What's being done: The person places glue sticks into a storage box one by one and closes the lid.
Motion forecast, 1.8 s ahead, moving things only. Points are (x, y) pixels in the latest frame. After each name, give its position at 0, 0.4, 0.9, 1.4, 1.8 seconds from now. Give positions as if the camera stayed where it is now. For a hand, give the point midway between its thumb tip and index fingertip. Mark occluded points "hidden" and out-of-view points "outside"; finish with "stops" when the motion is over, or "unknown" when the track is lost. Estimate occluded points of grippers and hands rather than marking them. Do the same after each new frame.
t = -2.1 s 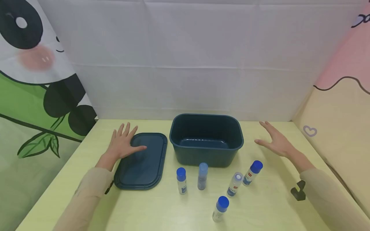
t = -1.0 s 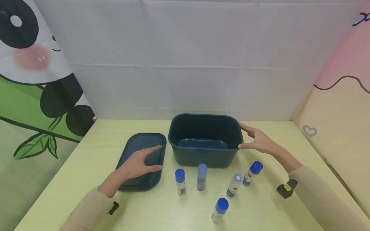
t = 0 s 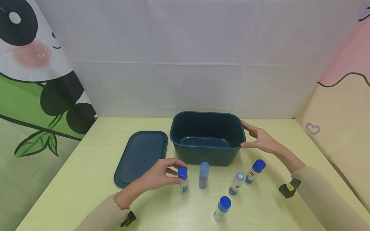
clear glue stick with blue cap: (183, 181) (182, 179) (176, 146) (185, 121) (185, 127)
left hand: (181, 173) (178, 169) (172, 137) (180, 110) (183, 119)

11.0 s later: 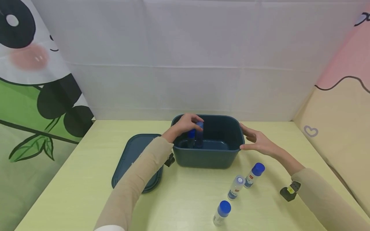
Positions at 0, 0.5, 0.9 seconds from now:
left hand: (198, 126) (199, 125) (197, 116)

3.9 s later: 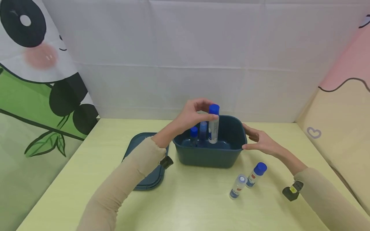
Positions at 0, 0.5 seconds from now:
clear glue stick with blue cap: (213, 124) (211, 133)
left hand: (212, 113) (209, 126)

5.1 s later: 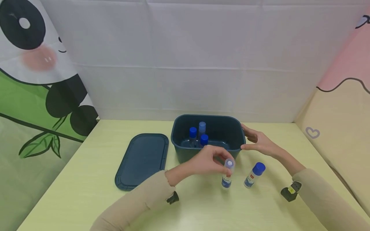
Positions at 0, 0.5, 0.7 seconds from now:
glue stick with clear cap: (228, 173) (223, 137) (221, 129)
left hand: (227, 167) (220, 127) (219, 117)

